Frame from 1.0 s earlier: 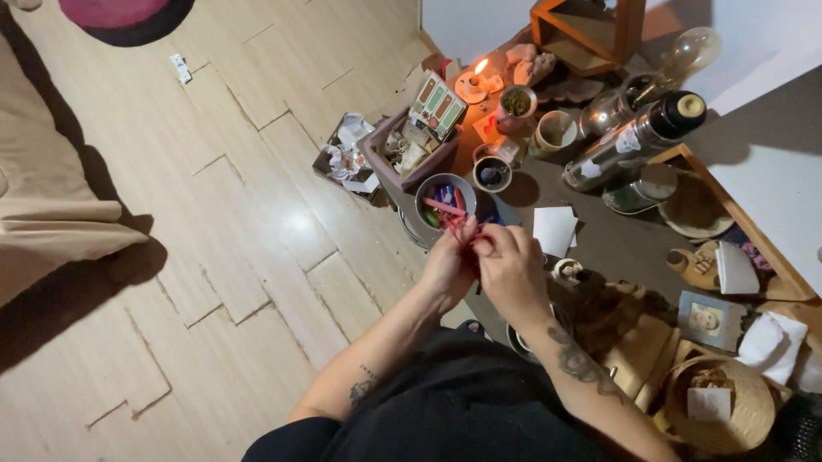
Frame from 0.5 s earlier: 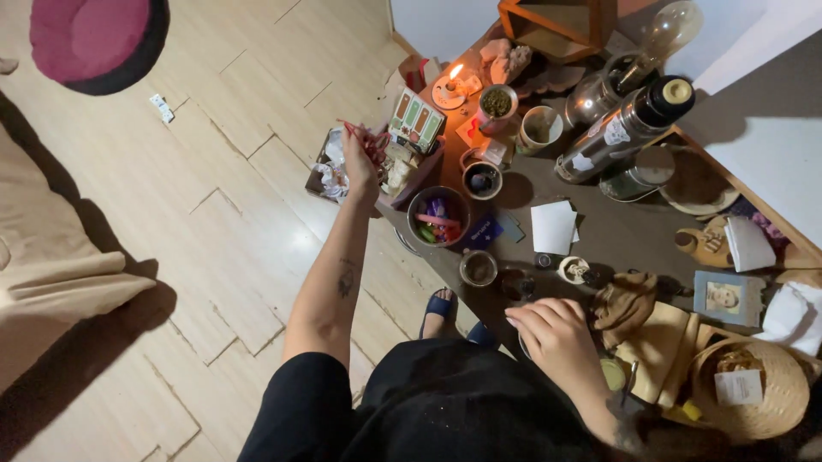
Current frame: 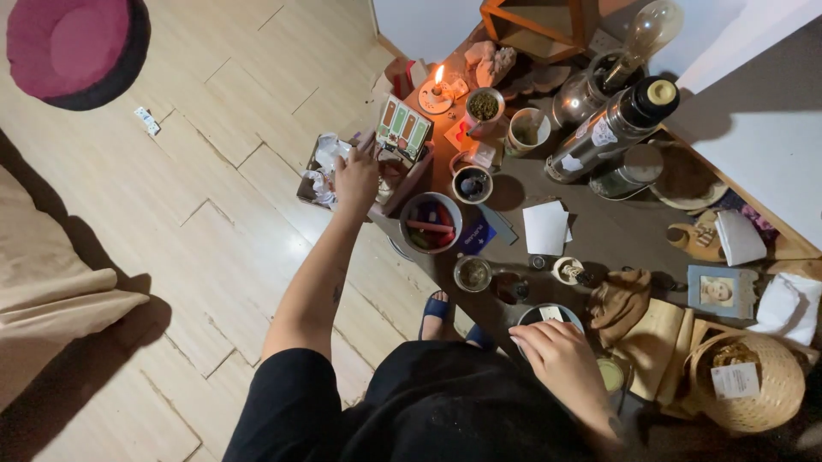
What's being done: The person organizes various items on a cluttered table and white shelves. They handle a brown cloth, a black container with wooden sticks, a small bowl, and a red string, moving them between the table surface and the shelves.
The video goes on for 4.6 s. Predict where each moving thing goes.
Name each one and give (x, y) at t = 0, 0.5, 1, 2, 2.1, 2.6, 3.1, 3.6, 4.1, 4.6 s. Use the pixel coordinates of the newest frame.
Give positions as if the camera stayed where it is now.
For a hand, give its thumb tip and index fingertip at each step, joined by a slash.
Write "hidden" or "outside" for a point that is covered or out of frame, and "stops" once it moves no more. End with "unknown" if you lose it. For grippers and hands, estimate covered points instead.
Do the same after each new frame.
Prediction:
red string bundle: (366, 158) (374, 163) (381, 167) stops
blue and white Playland card: (477, 236) (477, 236) (477, 236) (477, 236) (477, 236) (481, 235) (497, 244) (487, 273) (506, 273) (340, 314)
left hand: (371, 170)/(371, 169) (378, 174)/(377, 171) (386, 173)/(385, 158) (414, 355)/(413, 348) (410, 358)/(408, 353) (394, 380)/(391, 376) (398, 364)/(395, 360) (456, 282)/(469, 278) (481, 291)/(474, 296) (337, 325)/(335, 327)
right hand: (517, 343)/(511, 332) (510, 347)/(506, 336) (517, 353)/(513, 342) (536, 232)/(533, 228) (513, 233)/(492, 231) (498, 248)/(483, 214) (515, 228)/(509, 229) (521, 290)/(512, 294) (491, 283)/(500, 265) (579, 270)/(565, 272)

